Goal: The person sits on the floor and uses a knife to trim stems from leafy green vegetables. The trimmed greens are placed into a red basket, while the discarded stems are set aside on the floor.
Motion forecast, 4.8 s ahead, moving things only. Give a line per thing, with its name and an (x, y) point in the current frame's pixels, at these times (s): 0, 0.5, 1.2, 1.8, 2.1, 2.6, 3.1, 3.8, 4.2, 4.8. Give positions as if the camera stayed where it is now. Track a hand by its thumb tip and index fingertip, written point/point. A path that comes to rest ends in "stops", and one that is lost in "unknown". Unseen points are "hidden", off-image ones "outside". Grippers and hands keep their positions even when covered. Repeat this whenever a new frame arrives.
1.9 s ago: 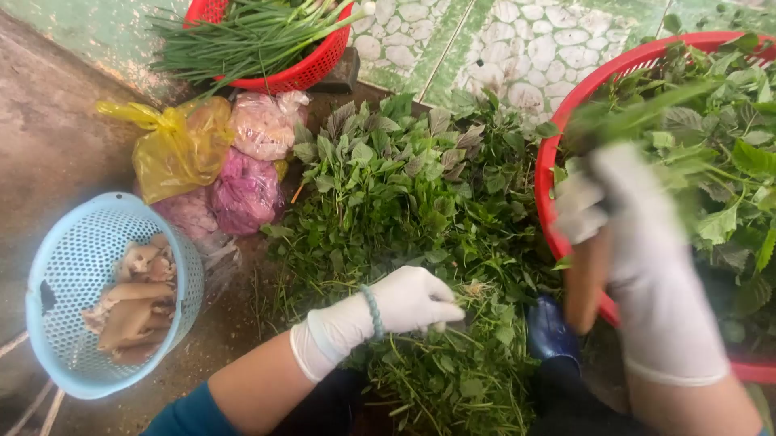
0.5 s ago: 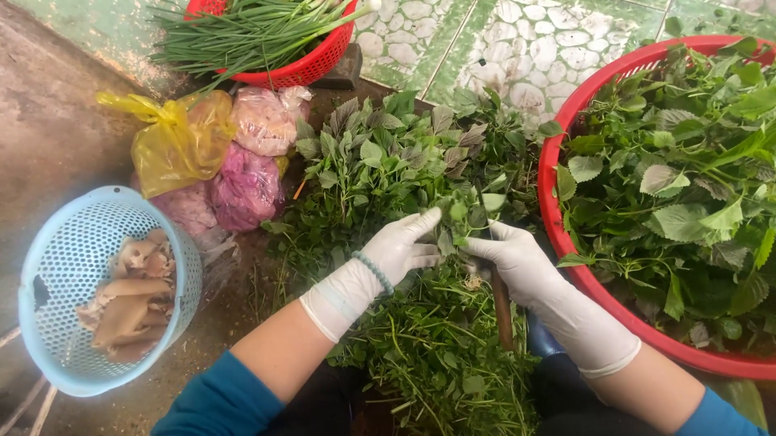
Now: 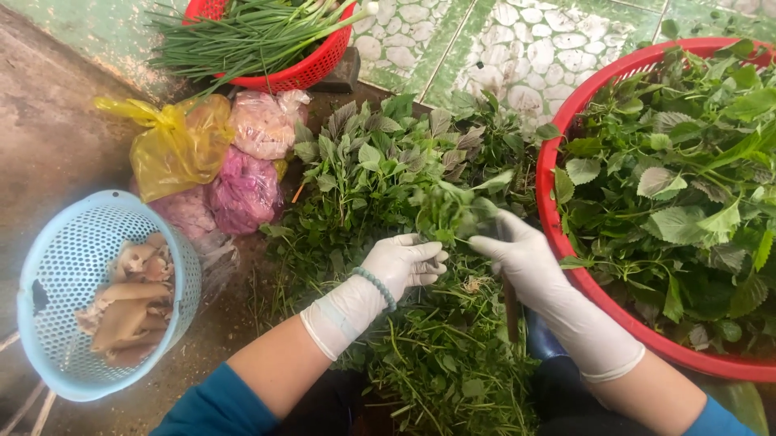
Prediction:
knife with wooden handle: (509, 291) (537, 274) (512, 309) (589, 233) (569, 243) (528, 266) (507, 302) (526, 282) (525, 298) (521, 290)
leafy green sprig: (453, 212) (451, 205) (479, 243) (636, 140) hidden hidden hidden hidden hidden hidden
leafy green sprig: hidden hidden hidden hidden hidden hidden (428, 189) (454, 205) (440, 214) (481, 199)
left hand: (442, 245)/(436, 246) (428, 233)/(422, 233) (451, 267)/(444, 260) (452, 267)/(447, 257) (395, 236)/(384, 256) (356, 206)/(351, 202) (421, 238)/(416, 227) (427, 247)/(420, 242) (416, 237)/(412, 234) (417, 217)/(428, 217)
right hand: (467, 242)/(478, 214) (517, 226)/(528, 198) (455, 270)/(476, 293) (602, 153)/(585, 160) (585, 175)/(528, 180) (517, 202)/(479, 211) (456, 266)/(446, 240) (499, 211)/(496, 194) (489, 245)/(475, 237) (487, 233)/(463, 253)

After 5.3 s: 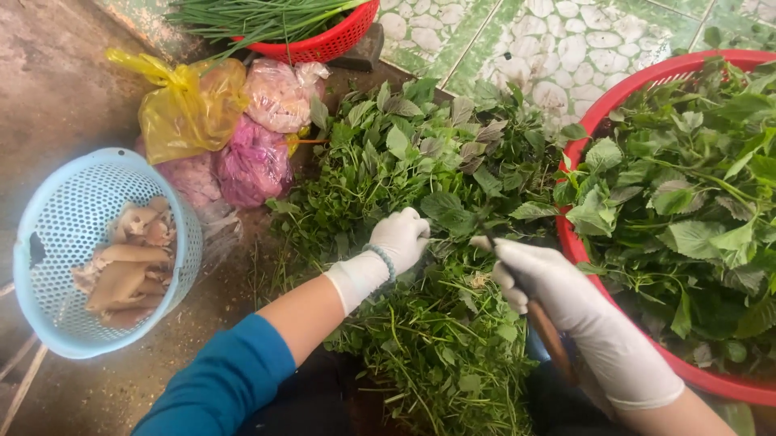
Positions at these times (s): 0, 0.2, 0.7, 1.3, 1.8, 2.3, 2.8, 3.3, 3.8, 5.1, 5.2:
knife with wooden handle: (531, 305) (509, 297) (514, 298) (566, 299) (545, 300) (540, 307) (529, 299) (634, 257) (551, 286) hidden hidden
leafy green sprig: hidden hidden hidden hidden hidden (486, 187) (477, 175) (508, 193) (549, 185) hidden hidden
left hand: (427, 243)/(423, 241) (456, 251)/(455, 243) (432, 260)/(433, 249) (474, 261)/(468, 266) (487, 264)/(481, 252) (489, 238)/(485, 239) (466, 228)/(466, 215) (460, 232)/(463, 220) (461, 244)/(472, 234) (471, 296)/(475, 302) (473, 304)/(476, 313)
right hand: (499, 246)/(477, 239) (477, 247)/(464, 238) (479, 241)/(465, 238) (540, 225)/(547, 282) (514, 238)/(497, 248) (504, 252)/(503, 233) (496, 234)/(494, 220) (668, 183)/(654, 188) (539, 229)/(537, 268) (714, 228)/(713, 203) (708, 226)/(716, 198)

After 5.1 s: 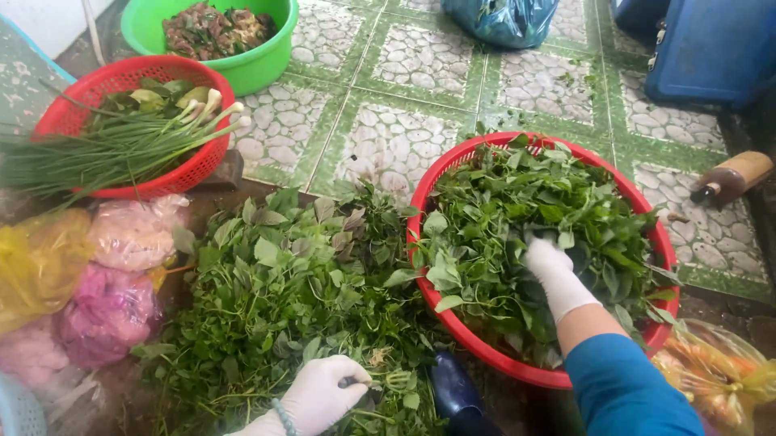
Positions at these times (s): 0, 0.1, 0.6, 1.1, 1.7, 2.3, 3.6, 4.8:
knife with wooden handle: hidden hidden (466, 243) (501, 211) (386, 344) (455, 282) (496, 307) (395, 362)
leafy green sprig: hidden hidden hidden hidden (305, 283) (327, 317) hidden hidden
left hand: (364, 384)/(370, 388) (368, 392)/(375, 399) outside (237, 361)/(216, 378) (301, 319)/(304, 318) (324, 321)/(329, 318) (238, 321)/(246, 315) (343, 352)/(351, 354)
right hand: (532, 257)/(527, 238) (528, 256)/(527, 233) (457, 256)/(461, 242) (488, 225)/(489, 211) (355, 330)/(339, 305) (464, 209)/(451, 212) (459, 248)/(474, 218) (349, 347)/(346, 325)

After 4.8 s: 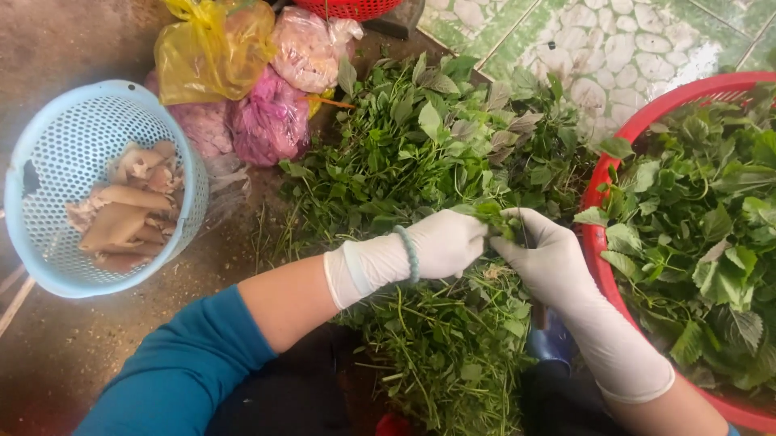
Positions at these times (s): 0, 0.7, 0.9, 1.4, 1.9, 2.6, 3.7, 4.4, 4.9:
knife with wooden handle: (533, 279) (760, 336) (643, 305) (552, 270) (719, 305) (545, 261) hidden (509, 275) (543, 295)
leafy green sprig: (491, 218) (737, 215) hidden hidden hidden hidden hidden hidden hidden
leafy green sprig: hidden hidden hidden (468, 229) (502, 225) (495, 247) hidden hidden hidden
leafy green sprig: hidden hidden hidden hidden hidden hidden hidden (496, 220) (490, 268)
left hand: (484, 243)/(483, 250) (438, 254)/(440, 256) (451, 250)/(450, 255) (465, 245)/(462, 248) (472, 184)/(469, 177) (508, 214)/(506, 208) (398, 216)/(395, 215) (474, 243)/(479, 242) (491, 261)/(491, 255)
right hand: (489, 242)/(494, 219) (607, 222)/(607, 227) (582, 233)/(582, 243) (519, 225)/(537, 230) (696, 206)/(694, 182) (512, 225)/(512, 223) unknown

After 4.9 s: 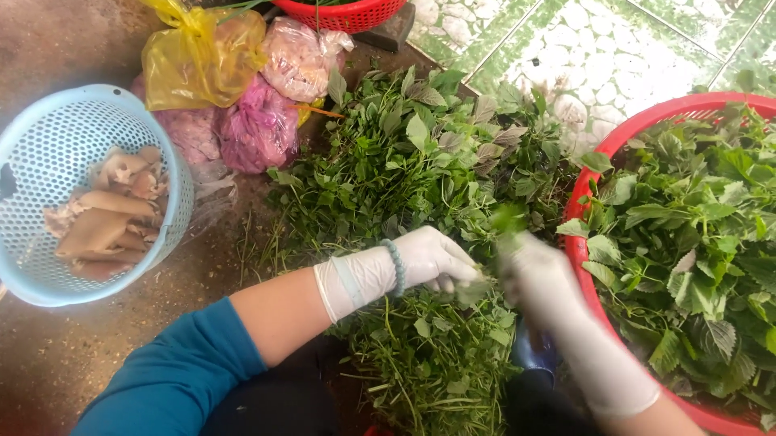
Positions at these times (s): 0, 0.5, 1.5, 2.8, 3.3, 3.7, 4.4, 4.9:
knife with wooden handle: (527, 309) (526, 293) (733, 303) (526, 299) (542, 305) (640, 316) (720, 276) (508, 280)
leafy green sprig: (475, 281) (473, 222) hidden hidden hidden hidden hidden hidden
leafy green sprig: hidden hidden hidden (538, 244) (543, 255) (498, 245) (492, 235) (495, 253)
left hand: (477, 275)/(477, 268) (469, 227)/(476, 217) (469, 302)/(469, 293) (466, 245)/(471, 244) (477, 252)/(478, 268) (483, 249)/(483, 243) (474, 240)/(481, 242) (480, 260)/(490, 254)
right hand: (504, 231)/(498, 264) (522, 254)/(479, 256) (753, 249)/outside (527, 296)/(520, 309) (523, 250)/(531, 305) (652, 238)/(620, 201) (745, 236)/(693, 220) (503, 291)/(507, 249)

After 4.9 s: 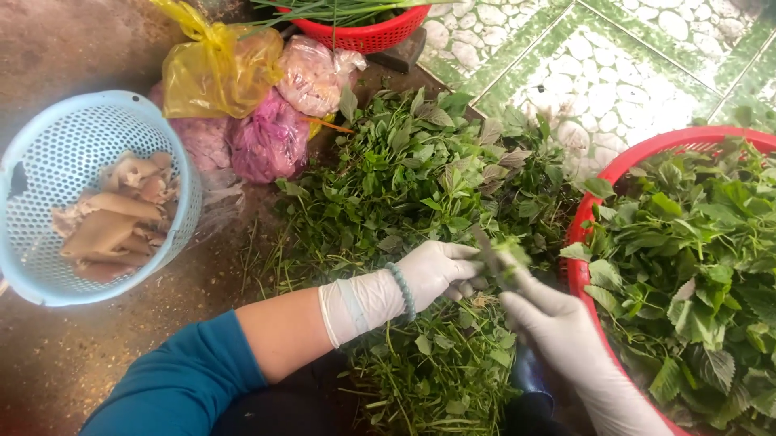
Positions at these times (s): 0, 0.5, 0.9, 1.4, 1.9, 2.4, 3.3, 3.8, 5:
knife with wooden handle: (509, 291) (669, 300) (606, 289) (491, 296) (659, 286) (502, 307) (611, 279) (593, 291) (594, 310)
leafy green sprig: hidden hidden (447, 181) (499, 244) (465, 265) (469, 260) hidden hidden hidden
left hand: (483, 270)/(492, 265) (410, 242)/(414, 227) (424, 216)/(426, 218) (453, 248)/(456, 254) (448, 247)/(445, 266) (456, 253)/(463, 262) (442, 264)/(437, 273) (426, 212)/(429, 209) (462, 211)/(456, 221)
right hand: (505, 302)/(509, 261) (712, 255)/(655, 241) (615, 255)/(569, 251) (476, 266)/(483, 306) (658, 223)/(616, 243) (495, 270)/(500, 313) (644, 243)/(589, 228) (603, 262)/(564, 244) (598, 281)/(597, 279)

